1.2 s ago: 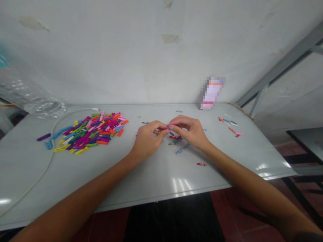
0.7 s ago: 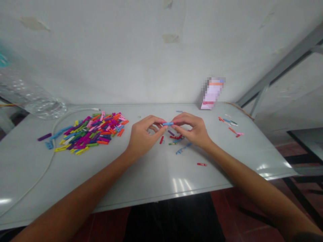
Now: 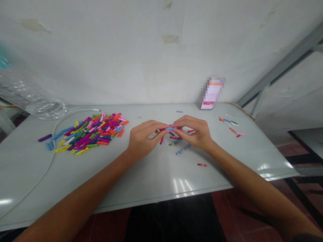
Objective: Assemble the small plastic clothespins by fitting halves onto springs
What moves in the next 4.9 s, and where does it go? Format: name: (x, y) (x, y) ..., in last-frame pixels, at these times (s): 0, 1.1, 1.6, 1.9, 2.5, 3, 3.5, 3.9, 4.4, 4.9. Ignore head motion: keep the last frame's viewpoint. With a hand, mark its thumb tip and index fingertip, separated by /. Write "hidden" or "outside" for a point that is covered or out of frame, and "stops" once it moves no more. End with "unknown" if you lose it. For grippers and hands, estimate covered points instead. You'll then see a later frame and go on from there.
light blue plastic clothespin: (171, 128) (171, 128) (171, 129) (170, 130) (163, 122) hidden hidden hidden hidden hidden
left hand: (169, 131)/(170, 129) (167, 130)/(168, 129) (167, 131)/(169, 130) (168, 131)/(169, 131) (159, 124)/(160, 124) (114, 131)/(114, 125) (162, 141)/(162, 142) (166, 137)/(165, 137) (169, 136)/(168, 135) (167, 136)/(166, 134)
right hand: (173, 132)/(171, 129) (173, 131)/(172, 128) (174, 132)/(172, 129) (175, 133)/(172, 130) (180, 119)/(179, 119) (173, 132)/(176, 131) (181, 141)/(177, 142) (180, 139)/(178, 141) (175, 138)/(173, 135) (182, 145)/(180, 147)

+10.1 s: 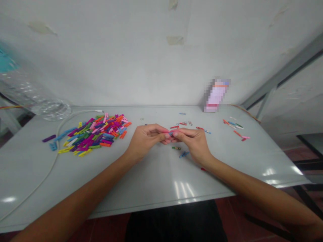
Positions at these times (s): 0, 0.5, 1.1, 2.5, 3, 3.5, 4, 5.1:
left hand: (174, 136)/(168, 134) (173, 134)/(168, 135) (175, 136)/(168, 136) (168, 135)/(168, 133) (170, 132)/(168, 128) (170, 134)/(172, 133) (168, 135)/(172, 134) (170, 137)/(168, 135)
right hand: (171, 133)/(170, 133) (171, 132)/(170, 133) (171, 132)/(169, 133) (168, 132)/(166, 134) (169, 129)/(167, 132) (172, 129)/(170, 135) (173, 131)/(173, 141) (173, 135)/(171, 139)

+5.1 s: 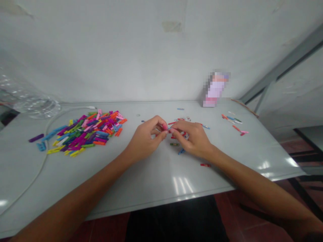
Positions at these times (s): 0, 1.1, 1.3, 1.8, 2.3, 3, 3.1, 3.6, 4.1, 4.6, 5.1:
blue metal spring clip: (170, 130) (170, 132) (170, 132) (170, 131) (169, 129) (172, 123) (172, 124) hidden hidden hidden hidden
left hand: (168, 133)/(166, 131) (171, 134)/(168, 133) (172, 134)/(168, 134) (171, 133)/(168, 133) (169, 127)/(168, 129) (167, 123)/(165, 122) (167, 124)/(164, 122) (164, 126)/(163, 125) (163, 126)/(162, 125) (163, 128)/(163, 127) (167, 132)/(166, 130)
right hand: (171, 132)/(169, 135) (171, 131)/(176, 142) (170, 131)/(174, 143) (169, 129)/(175, 142) (170, 130)/(175, 140) (173, 124)/(176, 139) (174, 124)/(178, 138) (175, 126)/(181, 137) (183, 118)/(192, 128) (190, 151)/(187, 151) (191, 148)/(189, 147)

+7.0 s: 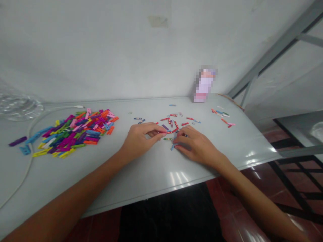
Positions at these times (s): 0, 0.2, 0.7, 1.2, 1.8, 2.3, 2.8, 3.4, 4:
blue clothespin piece: hidden hidden hidden hidden hidden hidden (188, 144) (184, 166) (183, 152)
right hand: (177, 146)/(175, 145) (178, 146)/(177, 145) (179, 146)/(178, 145) (181, 144)/(180, 141) (186, 141)/(183, 138) (188, 138)/(184, 138) (186, 147)/(182, 144) (187, 168)/(186, 166) (188, 155)/(185, 153)

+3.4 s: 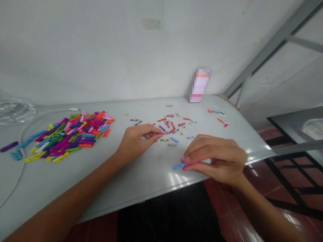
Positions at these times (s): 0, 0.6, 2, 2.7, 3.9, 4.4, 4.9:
blue clothespin piece: (179, 167) (178, 153) (167, 138) (164, 132) hidden hidden hidden
blue clothespin piece: hidden hidden hidden hidden (186, 140) (181, 138) (167, 138)
left hand: (162, 136)/(162, 136) (161, 135)/(162, 136) (164, 134)/(163, 132) (162, 132)/(160, 130) (161, 131)/(160, 129) (162, 133)/(161, 131) (164, 136)/(164, 134)
right hand: (182, 169)/(181, 167) (184, 155)/(181, 154) (171, 134)/(169, 137) (167, 128)/(166, 132) (193, 137)/(189, 135) (183, 140)/(182, 140) (170, 137)/(166, 134)

